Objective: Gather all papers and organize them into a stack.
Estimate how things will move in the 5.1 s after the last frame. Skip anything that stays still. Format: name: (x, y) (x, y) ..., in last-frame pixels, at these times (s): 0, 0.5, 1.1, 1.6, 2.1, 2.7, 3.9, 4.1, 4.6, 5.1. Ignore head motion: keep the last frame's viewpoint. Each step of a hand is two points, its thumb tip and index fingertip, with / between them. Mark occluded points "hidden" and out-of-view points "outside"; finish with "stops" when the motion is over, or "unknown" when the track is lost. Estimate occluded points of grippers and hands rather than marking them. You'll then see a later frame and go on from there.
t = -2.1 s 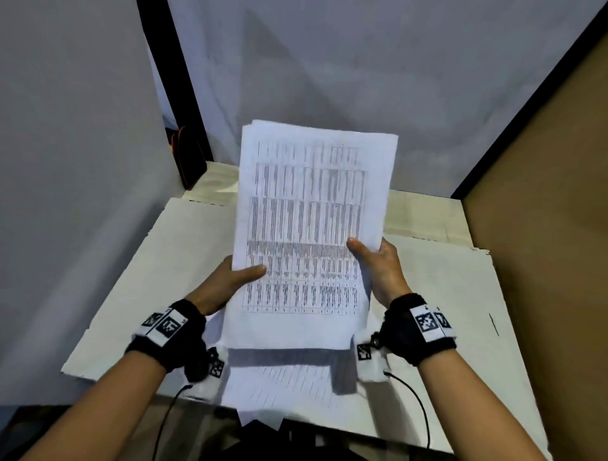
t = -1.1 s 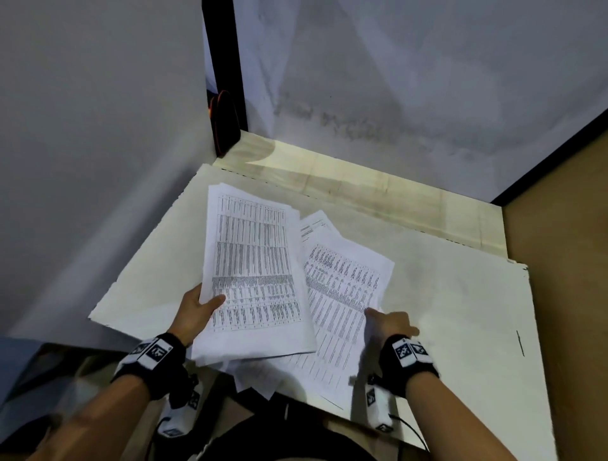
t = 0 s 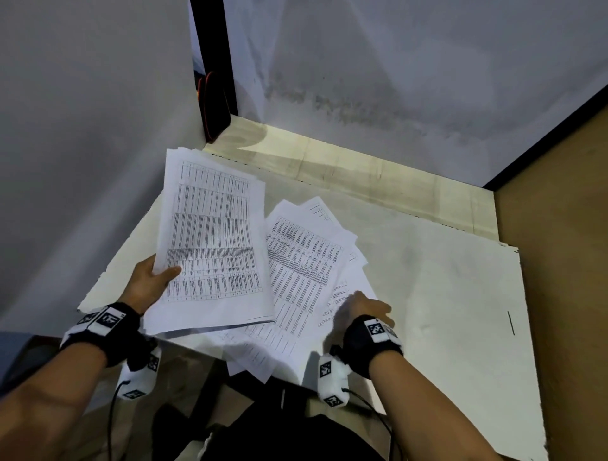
stack of printed papers: (213, 242) (214, 247) (214, 252) (214, 255) (215, 257) (198, 232) (380, 247) (376, 246) (378, 244) (374, 239)
bunch of loose printed sheets: (302, 280) (300, 281) (298, 281) (302, 280) (302, 279) (384, 247) hidden hidden hidden hidden
left hand: (178, 267)/(178, 256) (180, 274)/(181, 264) (179, 276)/(179, 264) (181, 277)/(180, 266) (182, 278)/(182, 267) (169, 257)/(170, 248) (355, 229)/(336, 188) (352, 219)/(337, 189) (356, 187)/(336, 162) (328, 176)/(334, 156)
right hand: (354, 293)/(369, 306) (347, 280)/(355, 293) (336, 279)/(342, 289) (340, 278)/(361, 288) (329, 265)/(333, 280) (407, 271)/(417, 270) (405, 249)/(420, 231) (407, 237)/(415, 230) (466, 205)/(448, 196) (465, 192)/(452, 191)

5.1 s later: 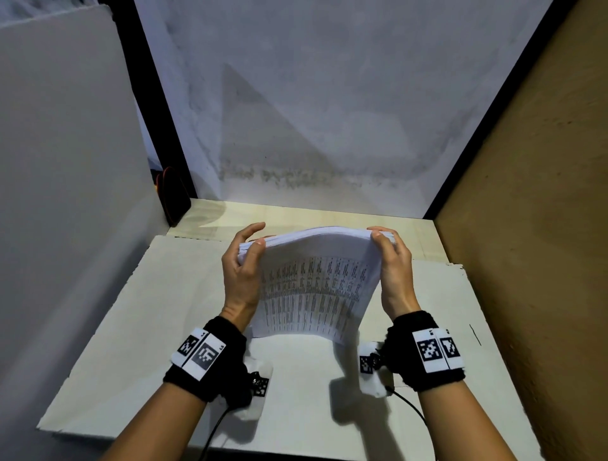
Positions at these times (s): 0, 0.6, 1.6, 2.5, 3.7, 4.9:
stack of printed papers: (313, 283) (314, 281) (325, 276) (318, 297) (318, 304) (314, 306)
left hand: (261, 240)/(267, 223) (272, 263)/(269, 250) (257, 297)/(252, 297) (266, 298)/(262, 291) (340, 294)/(318, 246) (348, 315)/(357, 263)
right hand: (375, 231)/(367, 232) (355, 258)/(358, 253) (360, 225)/(365, 227) (373, 313)/(376, 304) (375, 310)/(374, 293) (373, 304)/(375, 291)

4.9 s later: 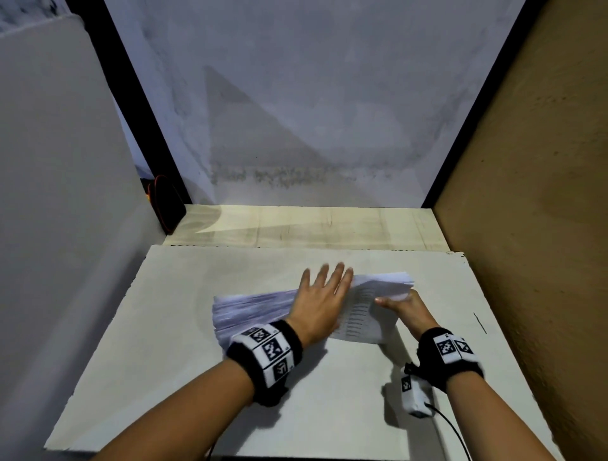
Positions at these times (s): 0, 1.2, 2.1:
stack of printed papers: (313, 307) (322, 276) (358, 292)
left hand: (348, 315)/(354, 261) (280, 279)/(273, 267) (320, 292)/(316, 276)
right hand: (373, 301)/(374, 287) (343, 289)/(345, 281) (385, 315)/(388, 305)

